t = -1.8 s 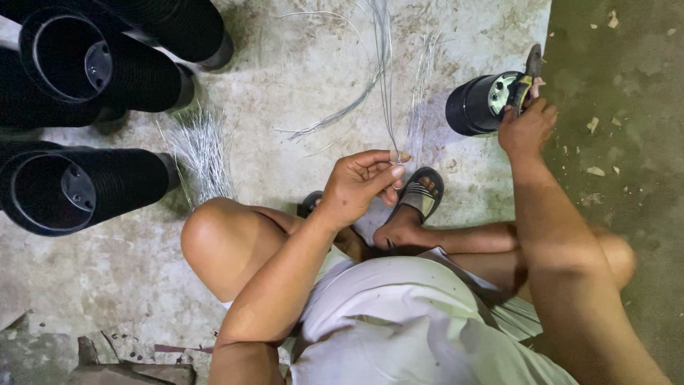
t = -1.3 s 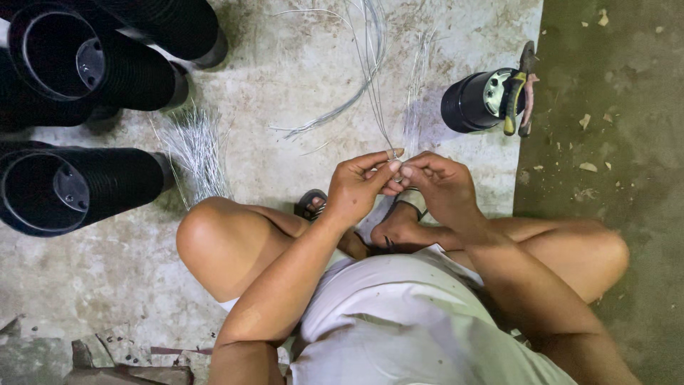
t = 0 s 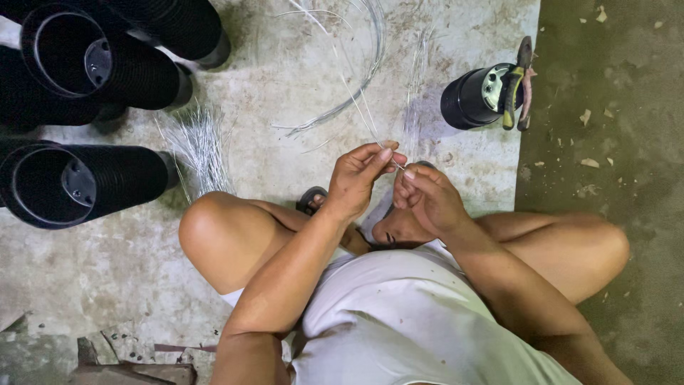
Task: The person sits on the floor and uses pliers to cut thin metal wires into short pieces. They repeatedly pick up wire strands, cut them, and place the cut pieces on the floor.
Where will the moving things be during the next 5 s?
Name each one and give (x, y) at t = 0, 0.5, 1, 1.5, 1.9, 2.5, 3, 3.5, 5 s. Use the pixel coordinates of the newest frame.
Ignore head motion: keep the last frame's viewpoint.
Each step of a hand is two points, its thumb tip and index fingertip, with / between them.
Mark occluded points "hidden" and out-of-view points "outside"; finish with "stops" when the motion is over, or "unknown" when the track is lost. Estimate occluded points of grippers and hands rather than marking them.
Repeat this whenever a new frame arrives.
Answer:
small bunch of straight wires: (369, 126) (364, 131) (361, 144) (370, 160) (367, 161) (296, 75) (186, 138) hidden hidden
left hand: (387, 153)/(397, 147) (367, 133)/(377, 129) (331, 110)/(343, 104) (319, 109)/(332, 103) (310, 107)/(319, 98) (298, 100)/(297, 92) (194, 163)/(181, 160) (285, 114)/(279, 102) (345, 100)/(345, 100)
right hand: (411, 173)/(411, 188) (397, 191)/(407, 198) (436, 222)/(438, 231) (444, 232)/(446, 238) (439, 219)/(436, 229) (403, 195)/(389, 182) (397, 212)/(394, 205) (390, 229)/(389, 218) (384, 230)/(382, 222)

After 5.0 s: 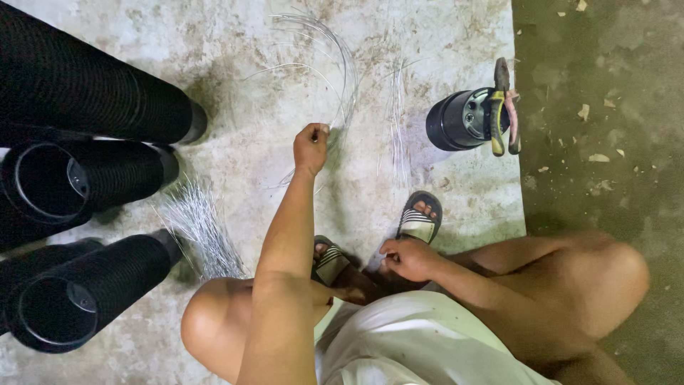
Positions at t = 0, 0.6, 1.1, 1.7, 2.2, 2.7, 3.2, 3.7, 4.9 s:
bundle of long curved wires: (352, 86) (353, 91) (351, 85) (363, 125) (365, 120) (358, 119) (359, 125) (352, 121) (496, 167)
left hand: (325, 130)/(326, 129) (344, 161)/(331, 142) (334, 137)/(331, 135) (329, 173)/(324, 176) (331, 180)/(325, 184) (329, 188)/(324, 190) (332, 180)/(325, 183) (332, 148)/(327, 155) (356, 179)/(365, 176)
right hand: (386, 262)/(384, 252) (385, 265)/(385, 255) (384, 265)/(384, 255) (380, 250)/(379, 238) (376, 119)/(373, 125) (389, 86)/(385, 89) (404, 123)/(417, 110) (412, 107)/(396, 103) (527, 111)/(503, 117)

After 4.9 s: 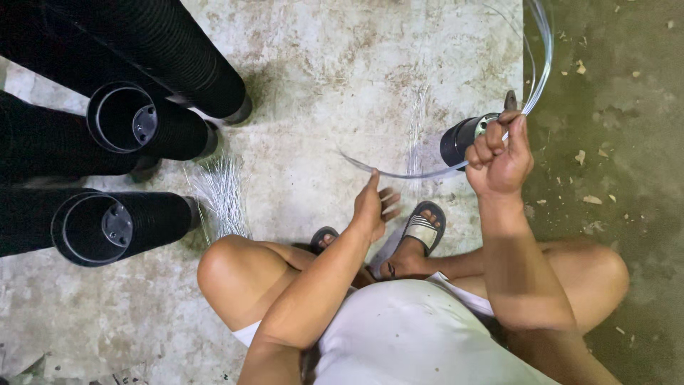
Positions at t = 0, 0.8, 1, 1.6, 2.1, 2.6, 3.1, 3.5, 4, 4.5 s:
bundle of long curved wires: (498, 141) (428, 207) (428, 201) (404, 156) (394, 201) (382, 204) (387, 209) (391, 209) (368, 182) (342, 151)
left hand: (373, 173)/(379, 176) (308, 153)/(319, 149) (310, 169)/(311, 161) (397, 140)/(400, 121) (352, 142)/(372, 154) (328, 130)/(344, 152) (320, 137)/(332, 166) (310, 138)/(320, 167) (354, 158)/(371, 160) (347, 158)/(360, 162)
right hand: (524, 119)/(505, 122) (487, 157)/(475, 160) (486, 140)/(475, 152) (400, 175)/(390, 182) (375, 206)/(378, 197) (368, 195)/(374, 201) (366, 203)/(373, 207) (365, 206)/(370, 210) (360, 192)/(363, 180) (420, 151)/(420, 130)

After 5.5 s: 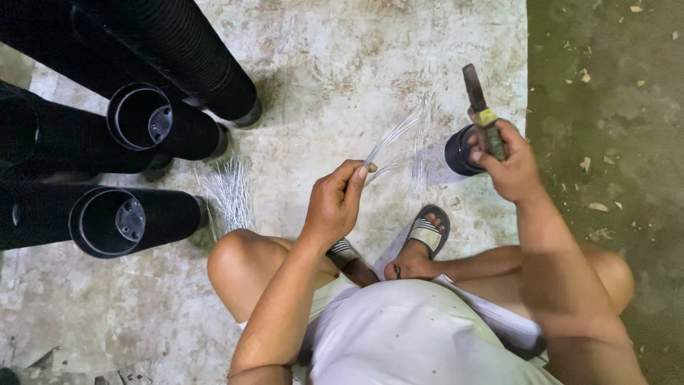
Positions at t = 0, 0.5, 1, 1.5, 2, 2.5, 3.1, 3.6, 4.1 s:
pliers with yellow and pink handles: (483, 111) (440, 125) (421, 136) (417, 127) (417, 133) (428, 119) (399, 153) (404, 145) (412, 139)
bundle of long curved wires: (371, 159) (365, 158) (359, 159) (358, 161) (356, 160) stops
left hand: (364, 170)/(371, 169) (359, 169)/(367, 167) (355, 168)/(363, 164) (354, 171)/(358, 166) (351, 171)/(356, 164) (352, 171)/(356, 167) (350, 171)/(355, 166) (350, 171)/(355, 166) (351, 172)/(354, 173)
right hand: (476, 153)/(480, 124) (435, 173)/(435, 133) (426, 174)/(426, 132) (426, 168)/(422, 131) (420, 180)/(417, 142) (429, 166)/(425, 131) (415, 184)/(411, 143) (409, 181)/(409, 137) (414, 181)/(413, 137)

